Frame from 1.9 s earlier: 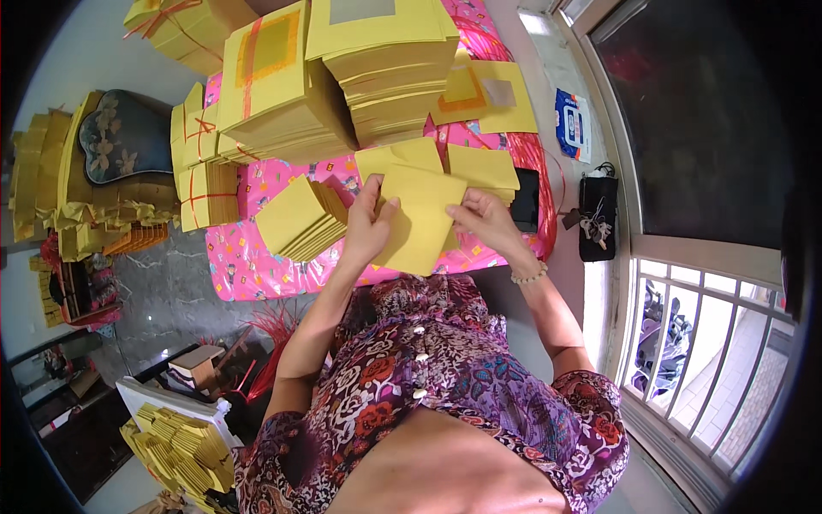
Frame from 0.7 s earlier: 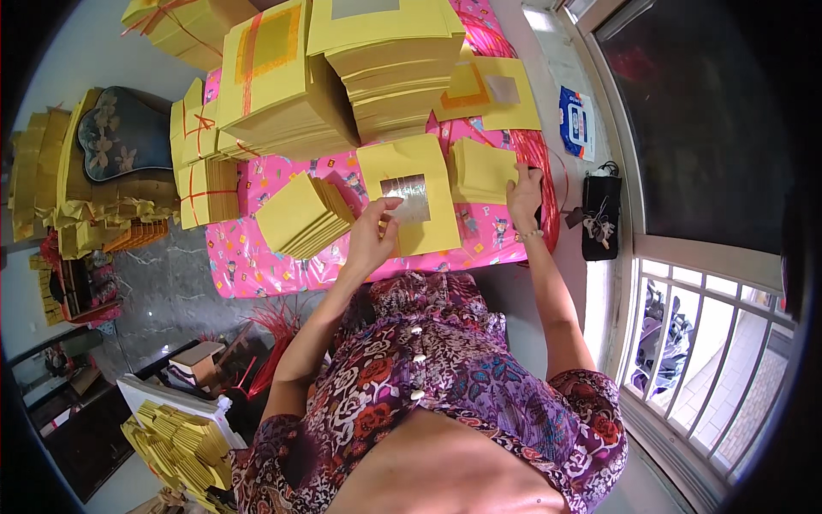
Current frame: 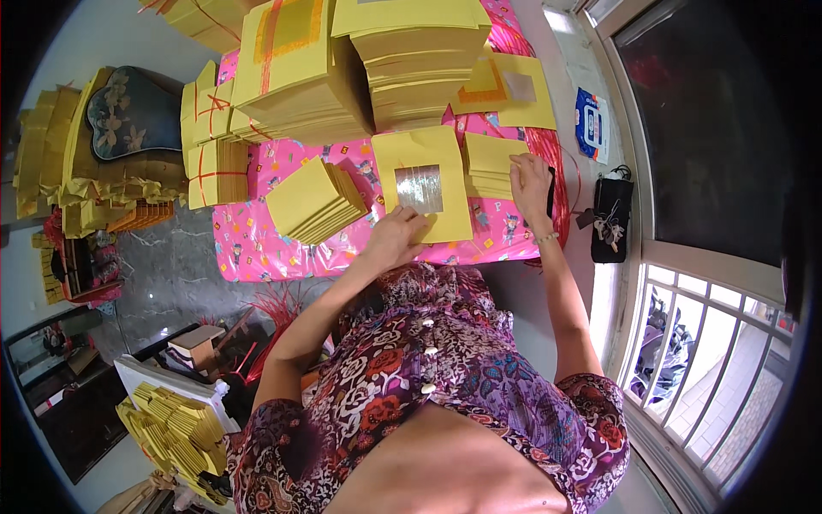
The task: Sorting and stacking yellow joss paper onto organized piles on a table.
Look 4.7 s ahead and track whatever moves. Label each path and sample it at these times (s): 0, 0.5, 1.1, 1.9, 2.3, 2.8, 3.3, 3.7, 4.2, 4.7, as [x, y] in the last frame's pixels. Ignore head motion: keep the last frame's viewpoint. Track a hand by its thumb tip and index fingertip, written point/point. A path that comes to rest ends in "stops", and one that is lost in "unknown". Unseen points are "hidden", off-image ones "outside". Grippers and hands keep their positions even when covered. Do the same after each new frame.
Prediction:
yellow joss paper packet: [421, 185] [421, 179] [420, 176] [421, 177] [420, 177] [421, 175] [427, 153] [434, 163] [435, 177] [438, 181]
left hand: [421, 246]/[424, 222] [420, 217]/[417, 216] [421, 206]/[404, 220] [421, 209]/[404, 222] [423, 212]/[402, 223] [426, 208]/[419, 203] [413, 165]/[419, 159] [404, 168]/[394, 159] [426, 182]/[417, 154] [420, 178]/[412, 157]
right hand: [514, 169]/[514, 159] [451, 218]/[457, 211] [449, 205]/[452, 205] [450, 208]/[453, 209] [449, 210]/[453, 212] [449, 195]/[455, 191] [434, 166]/[439, 148] [429, 177]/[434, 155] [429, 193]/[431, 167] [430, 190]/[435, 160]

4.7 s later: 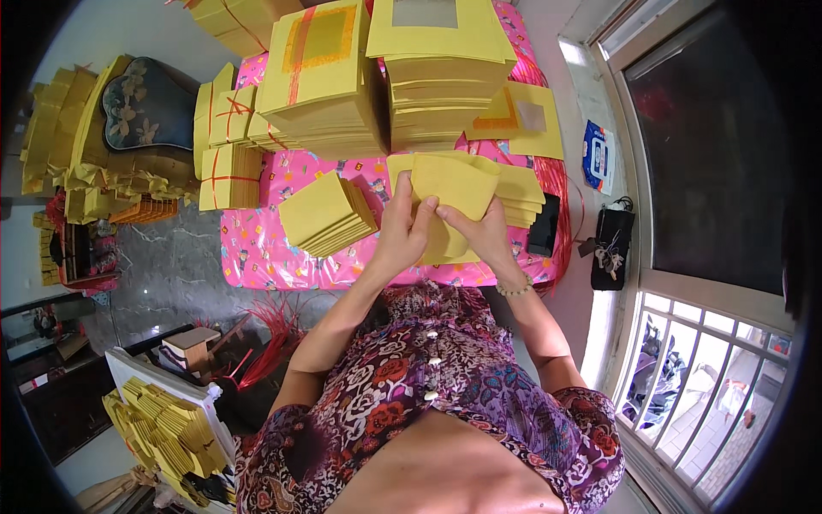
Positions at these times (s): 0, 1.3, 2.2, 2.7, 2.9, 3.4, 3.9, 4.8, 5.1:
yellow joss paper packet: [450, 203] [445, 221] [435, 210] [429, 199] [424, 199] [437, 227] [444, 240] [505, 185] [501, 186]
left hand: [433, 199]/[426, 179] [423, 204]/[416, 172] [414, 193]/[411, 167] [408, 183]/[407, 160] [403, 182]/[401, 162] [416, 207]/[414, 179] [431, 218]/[434, 191] [426, 245]/[428, 225] [433, 259]/[431, 233]
right hand: [442, 211]/[447, 183] [476, 181]/[472, 183] [453, 217]/[454, 225] [447, 220]/[451, 230] [444, 230]/[449, 237] [464, 209]/[461, 209] [476, 228]/[471, 229] [525, 200]/[521, 190] [512, 200]/[511, 192]

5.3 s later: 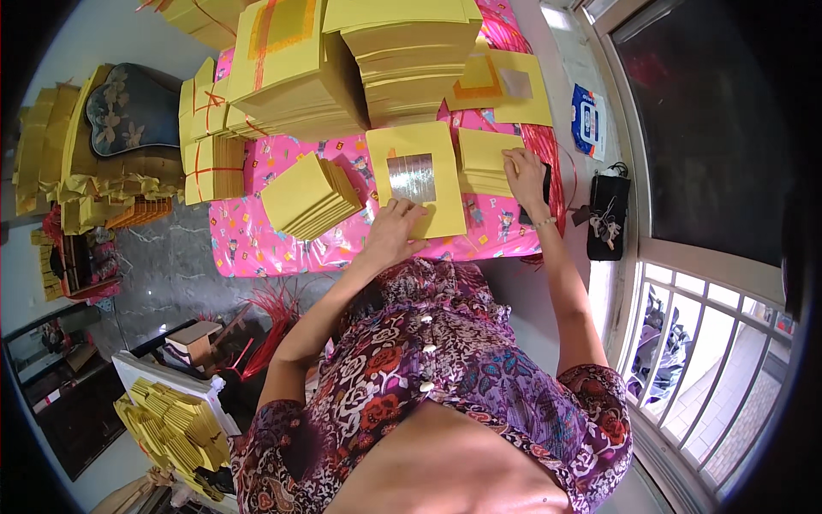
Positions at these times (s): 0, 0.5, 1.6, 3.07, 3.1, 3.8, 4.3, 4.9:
yellow joss paper packet: [415, 179] [415, 179] [413, 174] [430, 177] [429, 177] [437, 182] [434, 185] [424, 200]
left hand: [424, 242]/[423, 211] [423, 237]/[425, 216] [422, 210]/[414, 219] [411, 179]/[399, 155] [411, 177]/[399, 153] [419, 183]/[409, 157] [416, 181]/[409, 153] [406, 183]/[398, 155]
right hand: [507, 162]/[506, 154] [506, 156]/[505, 149] [448, 202]/[452, 203] [427, 188]/[431, 164] [427, 188]/[431, 164] [433, 193]/[435, 169] [439, 182]/[437, 165] [452, 156]/[445, 160]

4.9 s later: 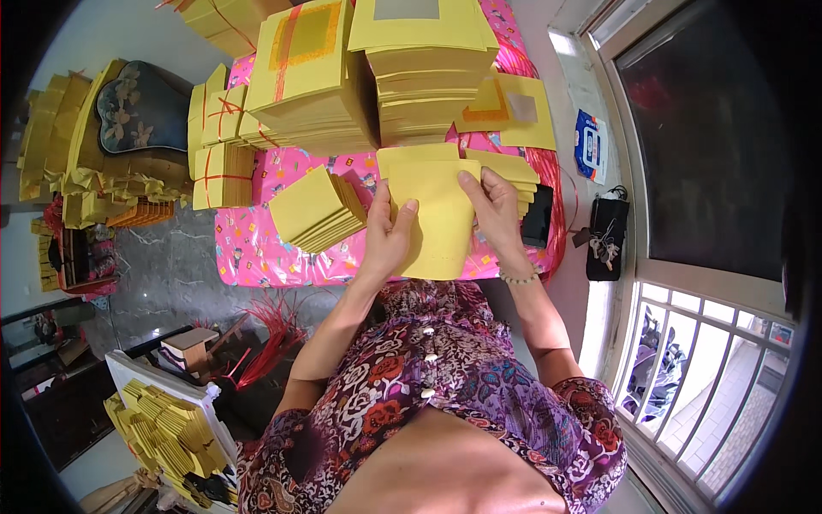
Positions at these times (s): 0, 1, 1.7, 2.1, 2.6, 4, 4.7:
yellow joss paper packet: [433, 218] [417, 203] [435, 213] [505, 150] [498, 173] [493, 163] [502, 156]
left hand: [416, 201]/[409, 173] [394, 189]/[388, 166] [413, 188]/[412, 167] [460, 160]/[466, 128] [478, 208]/[492, 184] [425, 263]/[426, 235] [419, 259]/[422, 236]
right hand: [461, 177]/[454, 180] [435, 226]/[431, 233] [458, 224]/[449, 218] [528, 160]/[527, 155] [515, 187]/[531, 183] [505, 172]/[505, 169] [456, 235]/[459, 219]

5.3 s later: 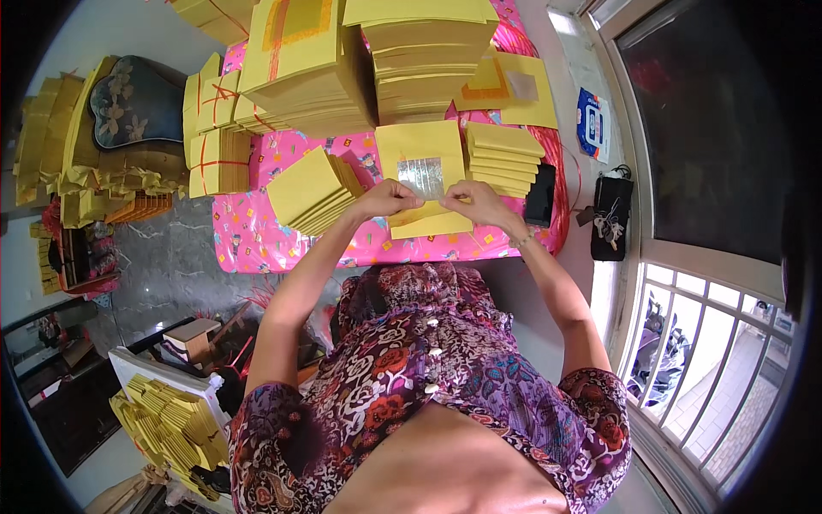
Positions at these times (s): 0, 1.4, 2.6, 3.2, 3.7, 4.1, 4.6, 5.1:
yellow joss paper packet: [421, 172] [447, 156] [458, 166] [437, 191] [444, 180] [456, 193] [442, 201] [437, 182]
left hand: [421, 206]/[412, 215] [414, 168]/[400, 143] [427, 185]/[426, 169] [412, 189]/[417, 181] [415, 181]/[421, 169] [414, 184]/[420, 171] [403, 191]/[411, 179] [396, 175]/[403, 166]
right hand: [444, 204]/[450, 204] [433, 177]/[440, 160] [439, 188]/[454, 164] [435, 195]/[441, 178] [447, 177]/[447, 166] [466, 160]/[456, 153] [438, 210]/[436, 223] [439, 218]/[433, 230]

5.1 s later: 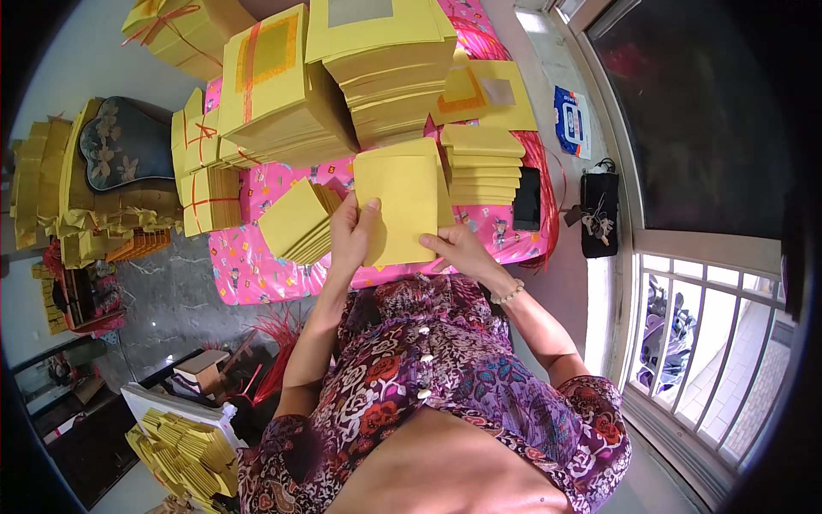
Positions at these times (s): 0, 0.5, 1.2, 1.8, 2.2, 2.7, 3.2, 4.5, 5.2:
yellow joss paper packet: [398, 209] [397, 217] [496, 214] [461, 257] stops
left hand: [374, 199]/[381, 188] [374, 204]/[376, 196] [407, 217]/[404, 206] [415, 256]/[414, 230] [413, 245]/[406, 234] [407, 224]/[405, 231] [411, 223]/[406, 229] [404, 219]/[403, 206] [399, 206]/[391, 194]
right hand: [421, 236]/[419, 247] [435, 220]/[426, 218] [530, 196]/[521, 198] [498, 208]/[510, 203] [433, 240]/[435, 226] [426, 220]/[429, 217] [428, 219]/[431, 217] [423, 210]/[427, 200] [417, 196]/[420, 177]

